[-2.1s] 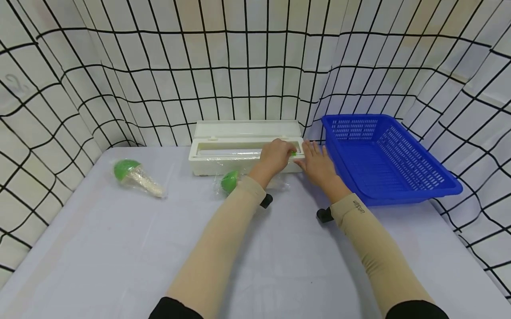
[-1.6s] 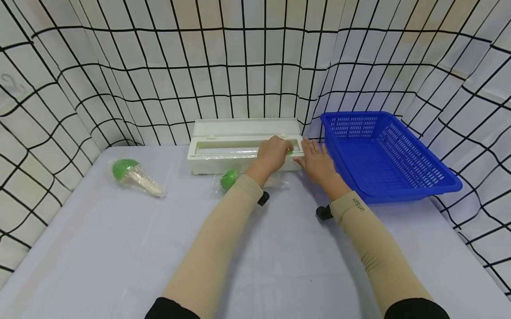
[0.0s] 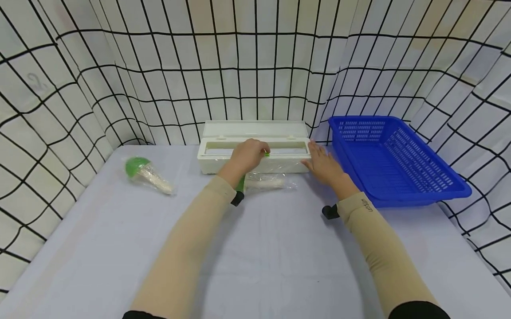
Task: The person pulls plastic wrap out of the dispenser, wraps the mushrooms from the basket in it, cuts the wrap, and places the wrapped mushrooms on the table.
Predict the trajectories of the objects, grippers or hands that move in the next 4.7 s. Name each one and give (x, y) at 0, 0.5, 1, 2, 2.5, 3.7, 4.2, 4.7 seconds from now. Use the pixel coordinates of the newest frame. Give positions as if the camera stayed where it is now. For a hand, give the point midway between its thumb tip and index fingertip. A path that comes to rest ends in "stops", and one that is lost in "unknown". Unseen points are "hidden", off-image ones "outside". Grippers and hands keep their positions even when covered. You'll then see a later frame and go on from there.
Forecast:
small green cutter slider: (267, 153) (260, 155) (243, 154) (226, 154) (224, 154) (204, 154) stops
left hand: (258, 154) (251, 154) (235, 155) (218, 155) (214, 154) (194, 154) (204, 153) (206, 158)

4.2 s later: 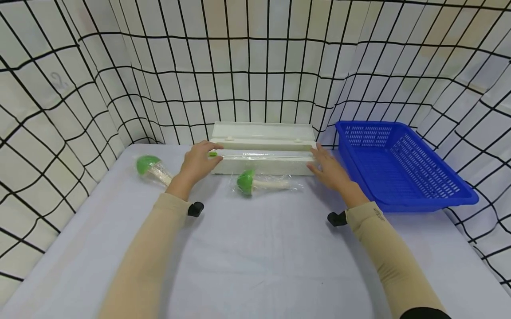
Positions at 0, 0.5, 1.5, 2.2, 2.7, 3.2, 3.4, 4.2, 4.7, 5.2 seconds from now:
left hand: (213, 153) (215, 158) (215, 163) (215, 175) (222, 180) (232, 182) (232, 183) (231, 178) stops
right hand: (299, 156) (298, 165) (297, 181) (294, 196) (287, 199) (282, 189) (279, 187) stops

